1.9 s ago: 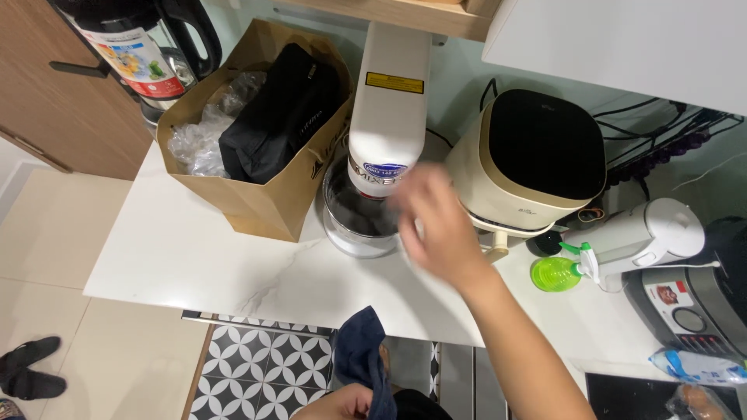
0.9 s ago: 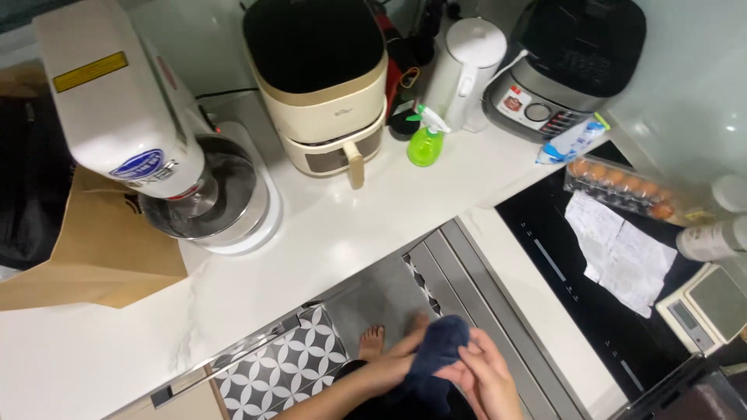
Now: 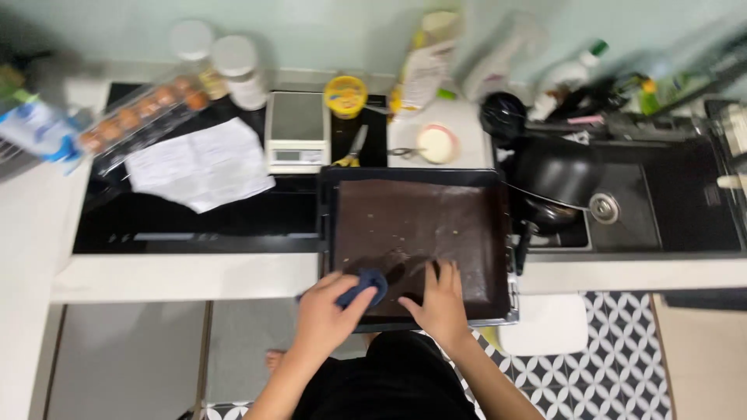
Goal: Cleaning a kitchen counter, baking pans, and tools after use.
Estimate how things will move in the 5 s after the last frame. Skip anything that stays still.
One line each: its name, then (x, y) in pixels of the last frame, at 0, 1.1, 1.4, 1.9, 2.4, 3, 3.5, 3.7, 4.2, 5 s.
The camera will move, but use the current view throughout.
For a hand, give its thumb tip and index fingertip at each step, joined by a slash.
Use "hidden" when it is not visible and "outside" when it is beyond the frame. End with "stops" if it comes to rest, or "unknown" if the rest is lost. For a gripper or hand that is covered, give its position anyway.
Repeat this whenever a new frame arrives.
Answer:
dark blue cloth: (366, 288) (364, 266) (367, 240) (357, 259) (396, 240) (527, 320) (578, 357) (572, 360) (551, 359) (525, 362)
white trash bin lid: (544, 324) (544, 324) (544, 324) (544, 324) (544, 324) (536, 323) (562, 333) (564, 337) (553, 330) (560, 336)
left hand: (368, 295)/(362, 283) (408, 278)/(410, 269) (396, 249)/(397, 242) (386, 281)/(384, 270) (402, 217)/(399, 215) (524, 266)/(537, 276) (580, 322)/(579, 320) (572, 327)/(571, 324) (546, 332)/(545, 324) (515, 332)/(520, 328)
right hand: (400, 300)/(426, 262) (408, 306)/(440, 244) (406, 307)/(440, 245) (407, 306)/(440, 244) (438, 288)/(470, 255) (555, 323)/(587, 294) (583, 348)/(611, 321) (586, 341)/(602, 308) (580, 323)/(592, 301) (564, 327)/(566, 308)

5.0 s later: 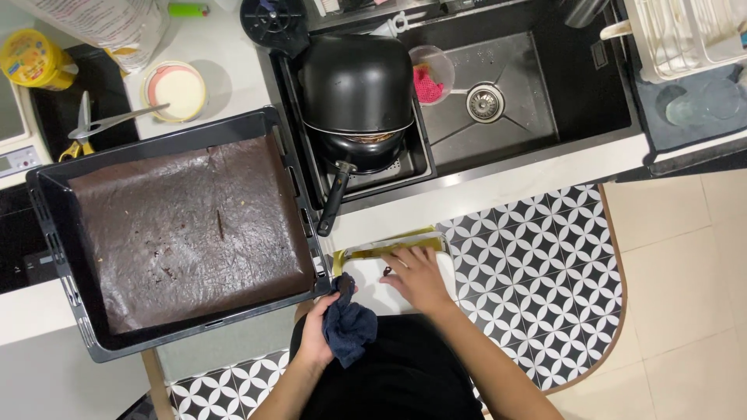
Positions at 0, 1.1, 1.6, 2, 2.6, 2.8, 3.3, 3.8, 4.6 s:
dark blue cloth: (348, 325) (332, 320) (332, 320) (328, 318) (335, 308) (335, 305) (339, 301) (314, 339) (112, 287)
white trash bin lid: (397, 283) (400, 291) (394, 279) (393, 283) (393, 279) (393, 278) (393, 267) (389, 272) (389, 272)
left hand: (335, 295)/(349, 286) (331, 285)/(338, 280) (339, 286)/(344, 288) (340, 281)/(338, 281) (342, 275)/(335, 280) (340, 276)/(333, 277) (344, 270)/(337, 274) (305, 305)/(307, 305) (92, 259)/(76, 244)
right hand: (384, 279)/(385, 257) (453, 259)/(456, 258) (430, 233)/(437, 231) (431, 241)/(439, 244) (434, 240)/(437, 243) (440, 248)/(437, 244) (445, 248)/(439, 246) (441, 258)/(434, 234) (225, 292)/(215, 272)

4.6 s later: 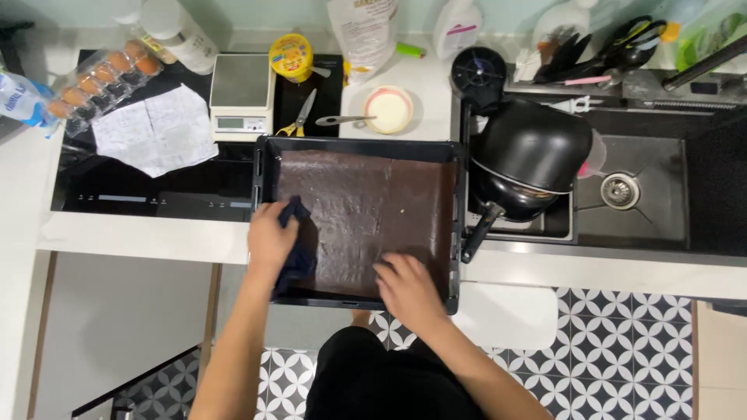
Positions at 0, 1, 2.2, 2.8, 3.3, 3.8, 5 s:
dark blue cloth: (296, 247) (279, 247) (342, 244) (302, 269) (323, 260) (319, 257) (318, 223)
left hand: (293, 220)/(286, 205) (312, 219)/(311, 205) (397, 228)/(401, 202) (347, 252)/(349, 225) (312, 231)/(300, 210) (293, 215)/(273, 201) (326, 206)/(305, 184)
right hand: (384, 283)/(382, 264) (334, 280)/(365, 218) (394, 287)/(417, 248) (382, 278)/(389, 226) (363, 290)/(377, 224) (338, 286)/(350, 213) (342, 287)/(356, 213)

